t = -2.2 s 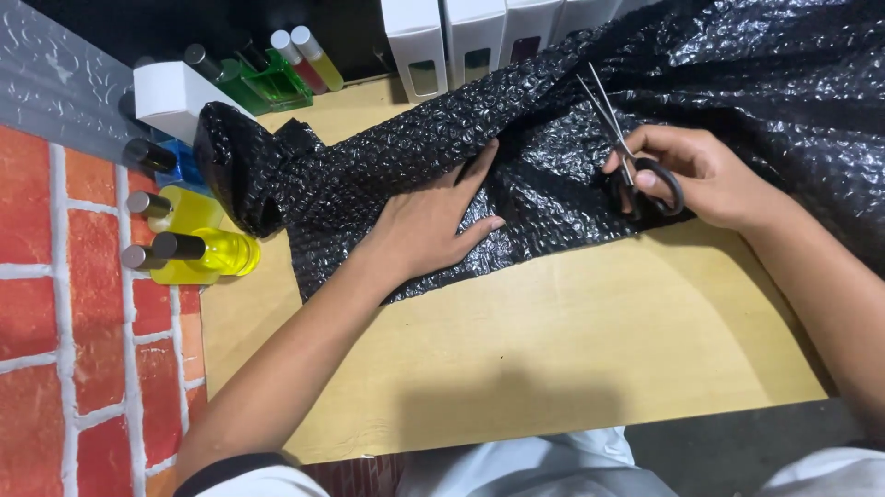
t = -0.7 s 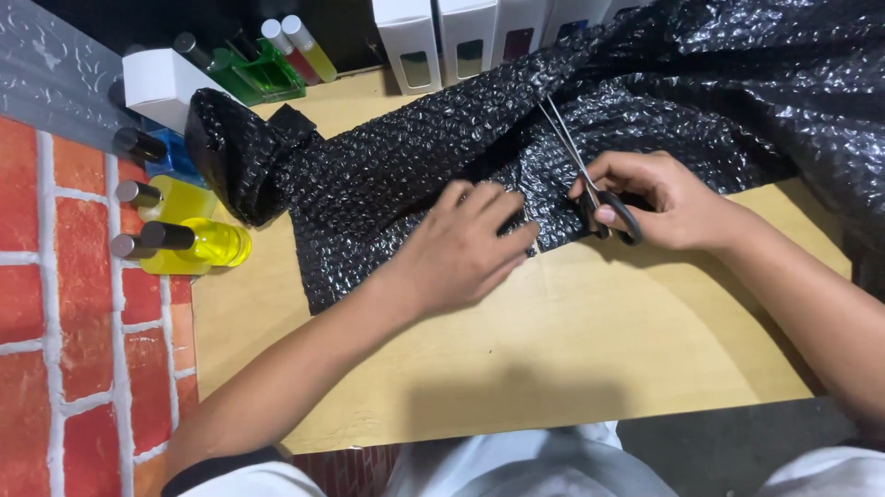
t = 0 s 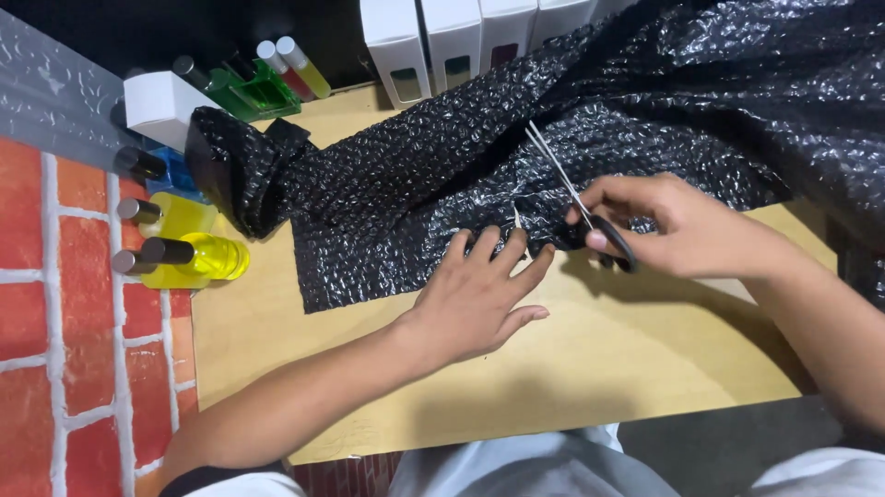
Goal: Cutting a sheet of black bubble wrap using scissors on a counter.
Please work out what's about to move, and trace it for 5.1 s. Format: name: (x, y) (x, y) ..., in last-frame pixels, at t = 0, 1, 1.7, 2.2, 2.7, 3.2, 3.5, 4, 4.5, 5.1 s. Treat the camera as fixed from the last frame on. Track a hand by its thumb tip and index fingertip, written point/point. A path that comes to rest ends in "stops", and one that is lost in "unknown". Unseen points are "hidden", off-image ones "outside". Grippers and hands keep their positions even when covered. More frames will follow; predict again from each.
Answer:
black-handled scissors: (582, 211) (547, 240) (541, 245) (535, 243) (531, 240) stops
left hand: (546, 311)/(548, 248) (552, 320)/(547, 267) (486, 202)/(498, 180) (500, 214)/(499, 164) stops
right hand: (587, 240)/(574, 233) (546, 255)/(544, 273) (541, 267)/(526, 265) (535, 265)/(521, 262) (531, 268)/(518, 258) (530, 265)/(517, 255) (527, 261)/(515, 251) stops

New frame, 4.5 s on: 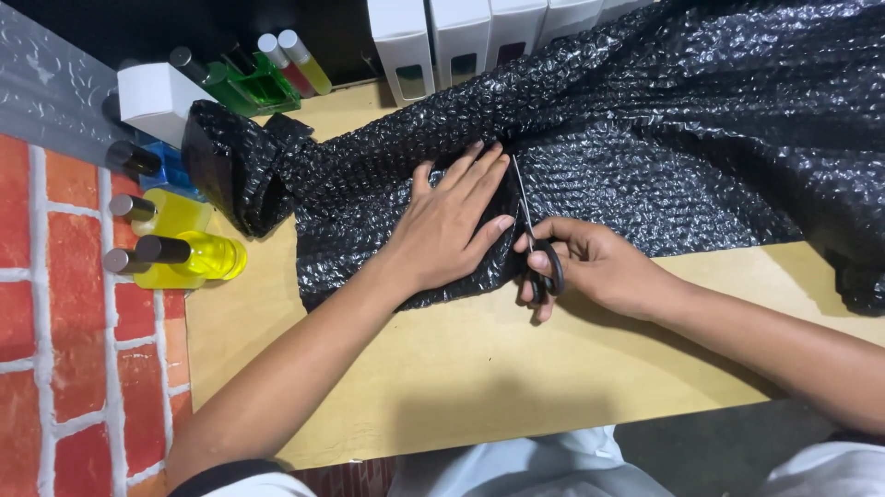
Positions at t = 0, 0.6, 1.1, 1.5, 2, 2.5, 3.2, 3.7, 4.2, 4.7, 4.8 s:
black-handled scissors: (531, 236) (532, 239) (538, 239) (545, 233) (538, 242) (549, 251) (551, 246) (546, 245) (548, 247) stops
left hand: (509, 219)/(507, 162) (509, 219)/(507, 162) (507, 219)/(503, 162) (508, 279)/(501, 217) (502, 246)/(492, 244) (510, 269)/(498, 248) (505, 259)/(496, 255) (504, 248)/(507, 239) (490, 224)/(504, 169) (499, 236)/(511, 160) (502, 242)/(513, 162)
right hand: (530, 258)/(512, 255) (530, 259)/(514, 258) (537, 255)/(520, 257) (545, 248)/(526, 256) (536, 260)/(521, 255) (549, 280)/(538, 276) (554, 271)/(545, 262) (545, 274)/(526, 257) (544, 279)/(528, 266) (550, 282)/(530, 269) (553, 284)/(532, 268)

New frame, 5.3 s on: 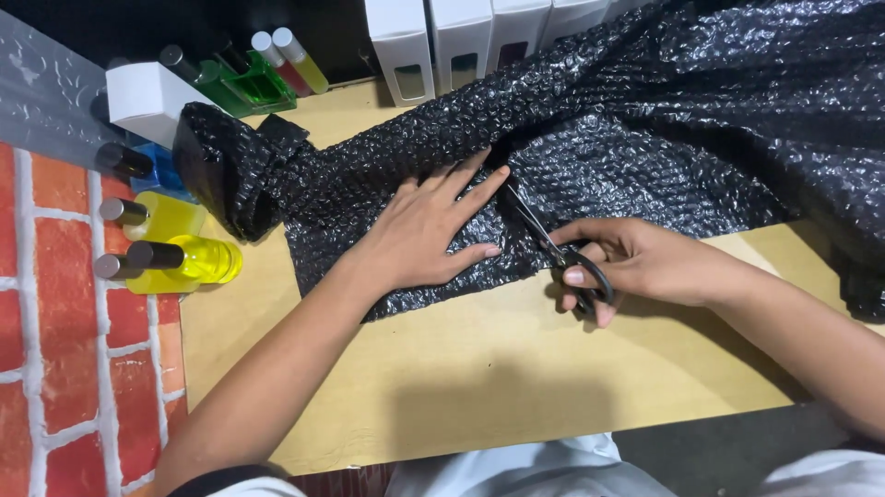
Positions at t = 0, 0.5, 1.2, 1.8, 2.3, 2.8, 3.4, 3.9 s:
black-handled scissors: (556, 250) (558, 254) (539, 255) (543, 249) (543, 242) stops
left hand: (498, 249)/(509, 168) (493, 263)/(510, 179) (504, 272)/(507, 178) (502, 267)/(502, 244) (507, 262)/(505, 257) (512, 271)/(508, 264) stops
right hand: (565, 278)/(543, 246) (566, 276)/(542, 254) (545, 279)/(536, 250) (545, 281)/(547, 253) (542, 275)/(544, 249) (545, 275)/(543, 247) (547, 267)/(542, 230) (548, 261)/(524, 236)

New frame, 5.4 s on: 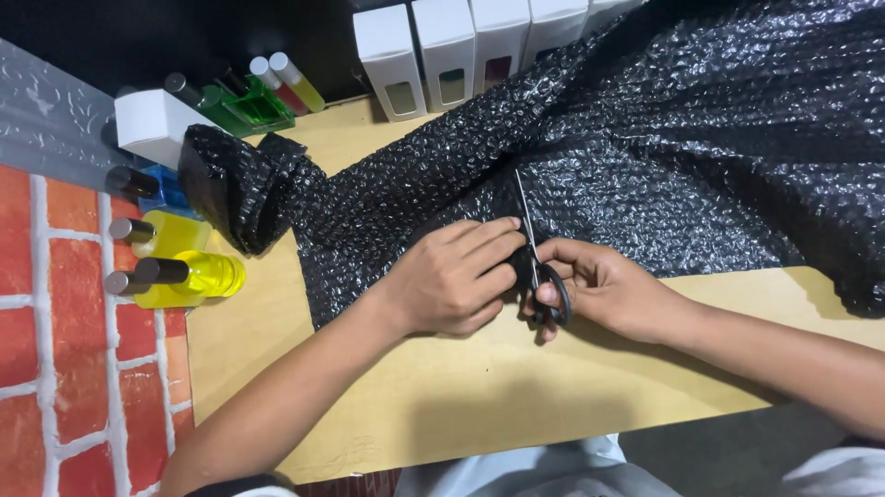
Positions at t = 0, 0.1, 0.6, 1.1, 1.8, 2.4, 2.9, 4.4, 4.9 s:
black-handled scissors: (534, 255) (533, 256) (533, 256) (534, 256) (533, 260) (532, 260) (532, 260) (613, 168) (592, 192)
large black bubble wrap sheet: (585, 164) (584, 165) (581, 166) (582, 166) (582, 166) (583, 166) (582, 166) (564, 171) (564, 170)
left hand: (510, 290)/(502, 278) (508, 288)/(502, 278) (506, 289)/(503, 282) (501, 286)/(501, 279) (506, 292)/(501, 283) (510, 292)/(505, 283) (507, 290)/(504, 282) (457, 248)/(505, 194) (497, 264)/(512, 183)
right hand: (535, 295)/(513, 277) (534, 297)/(514, 280) (537, 296)/(516, 283) (537, 297)/(518, 282) (533, 301)/(515, 285) (531, 304)/(515, 289) (529, 303)/(514, 289) (629, 202)/(594, 187) (600, 238)/(575, 221)

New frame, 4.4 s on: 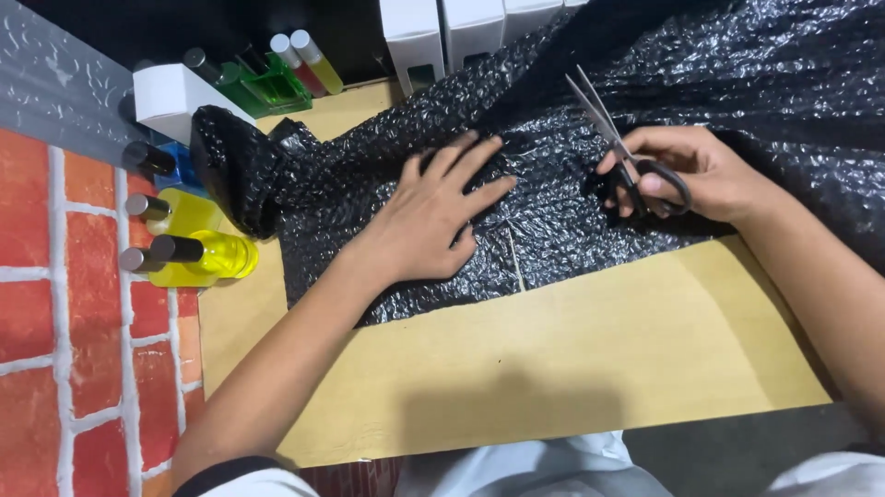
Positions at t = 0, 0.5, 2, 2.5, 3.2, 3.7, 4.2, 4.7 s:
black-handled scissors: (622, 152) (603, 174) (581, 259) (556, 262) (526, 243) stops
left hand: (468, 230)/(517, 178) (508, 246)/(524, 167) (505, 248)/(523, 174) (506, 245)/(523, 173) (515, 238)/(507, 148) (488, 202)/(503, 144) (492, 211)/(503, 143) (493, 213)/(505, 144)
right hand: (638, 184)/(603, 171) (611, 218)/(586, 204) (597, 265)/(579, 295) (559, 274)/(547, 295) (532, 268)/(512, 266) (522, 267)/(501, 258) stops

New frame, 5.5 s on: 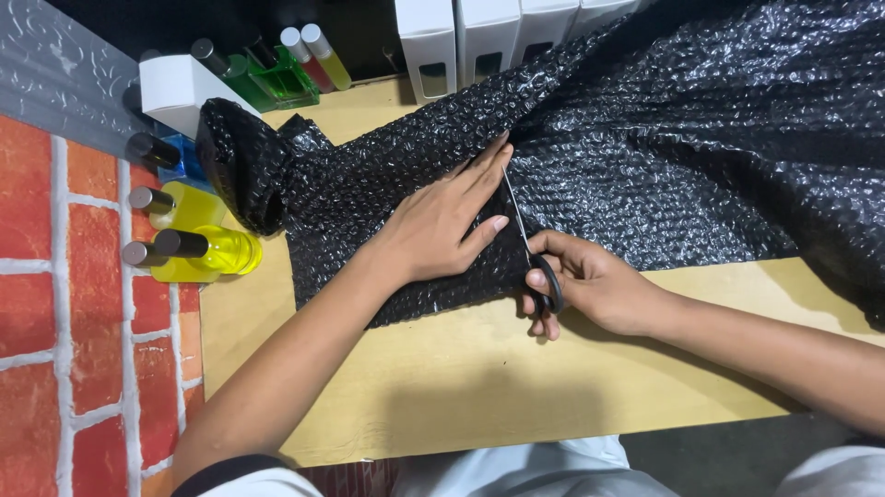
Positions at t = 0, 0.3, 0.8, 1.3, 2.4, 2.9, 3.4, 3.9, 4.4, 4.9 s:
black-handled scissors: (527, 247) (526, 247) (529, 251) (528, 249) (531, 253) (531, 251) (526, 249) (526, 248) (544, 261) (603, 153)
left hand: (503, 219)/(515, 146) (502, 218)/(514, 146) (501, 222)/(513, 142) (496, 212)/(515, 145) (500, 207)/(518, 141) (497, 208)/(517, 143) (498, 208)/(517, 144) (498, 209)/(518, 144) (495, 208)/(511, 143) (509, 237)/(514, 145)
right hand: (528, 278)/(512, 268) (526, 279)/(509, 270) (533, 284)/(511, 275) (532, 291)/(509, 263) (531, 295)/(513, 272) (529, 292)/(511, 271) (528, 291)/(508, 266) (526, 291)/(509, 269) (556, 299)/(538, 288) (603, 187)/(585, 174)

